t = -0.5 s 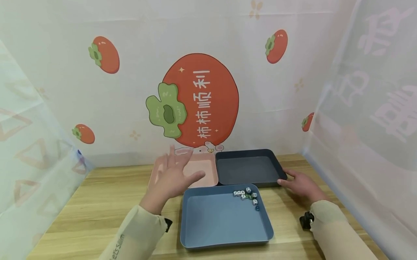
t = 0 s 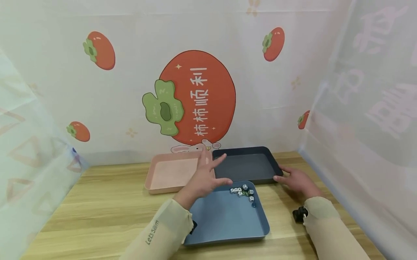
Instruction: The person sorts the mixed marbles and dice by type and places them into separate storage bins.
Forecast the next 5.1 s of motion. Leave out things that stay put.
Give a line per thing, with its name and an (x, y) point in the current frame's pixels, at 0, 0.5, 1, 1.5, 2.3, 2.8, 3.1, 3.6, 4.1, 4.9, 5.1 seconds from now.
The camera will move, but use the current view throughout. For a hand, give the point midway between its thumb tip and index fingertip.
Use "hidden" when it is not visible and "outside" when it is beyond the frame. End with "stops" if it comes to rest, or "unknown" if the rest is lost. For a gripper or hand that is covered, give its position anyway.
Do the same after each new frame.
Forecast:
small white die: (232, 191) (232, 191) (232, 191) (232, 191) (233, 191) (230, 195) (229, 198) (231, 197) (214, 173) (171, 168) (168, 171)
left hand: (229, 168) (239, 179) (239, 186) (234, 192) (232, 194) (230, 199) (229, 199) (231, 199) (214, 174) (170, 170) (168, 173)

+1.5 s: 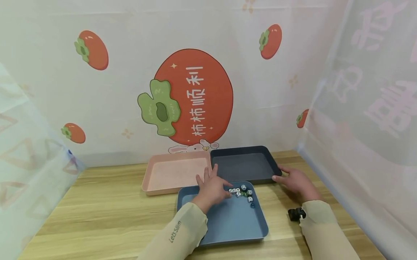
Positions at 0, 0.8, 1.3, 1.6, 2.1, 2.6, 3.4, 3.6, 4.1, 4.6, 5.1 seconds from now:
small white die: (231, 191) (231, 192) (228, 197) (227, 200) (229, 198) (211, 174) (168, 169) (165, 173) (166, 176) (166, 175) hidden
left hand: (232, 193) (230, 195) (228, 200) (227, 200) (229, 200) (212, 175) (167, 171) (165, 174) (165, 177) (165, 178) (168, 169)

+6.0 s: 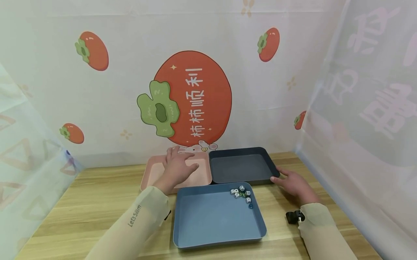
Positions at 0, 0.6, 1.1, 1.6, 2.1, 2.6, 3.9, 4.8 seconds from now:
small white die: (233, 191) (233, 191) (233, 191) (233, 191) (229, 195) (226, 195) (224, 198) (230, 193)
left hand: (195, 160) (217, 177) (232, 191) (232, 194) (229, 197) (227, 198) (225, 202) (231, 198)

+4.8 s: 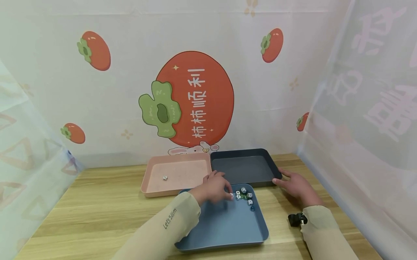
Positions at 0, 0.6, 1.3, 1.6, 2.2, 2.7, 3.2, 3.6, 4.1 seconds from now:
small white die: (231, 195) (218, 179) (185, 169) hidden hidden hidden hidden (178, 176) (178, 176)
left hand: (232, 200) (219, 183) (185, 171) (177, 175) (178, 177) (179, 175) (189, 171) (220, 166) (237, 195)

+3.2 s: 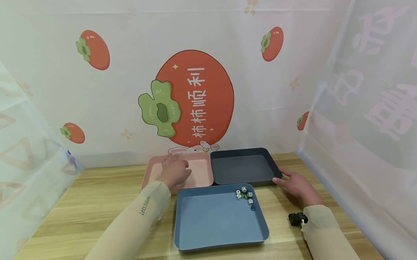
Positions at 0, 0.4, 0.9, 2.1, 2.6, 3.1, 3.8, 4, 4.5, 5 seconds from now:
small white die: (238, 196) (238, 196) (238, 196) (228, 204) (227, 203) (228, 204) hidden hidden hidden (221, 184)
left hand: (189, 170) (220, 166) (237, 194) (229, 202) (228, 206) (229, 206) (228, 205) (228, 204) (229, 202) (219, 188)

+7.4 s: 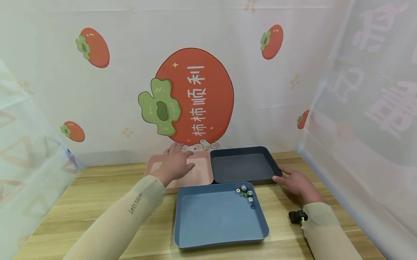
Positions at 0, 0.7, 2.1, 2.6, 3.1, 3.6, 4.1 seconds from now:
blue glass marble: (253, 206) (253, 206) hidden hidden (251, 207) (252, 207) (246, 199)
left hand: (193, 160) (244, 193) (254, 215) (253, 204) (251, 206) (252, 210) (245, 203)

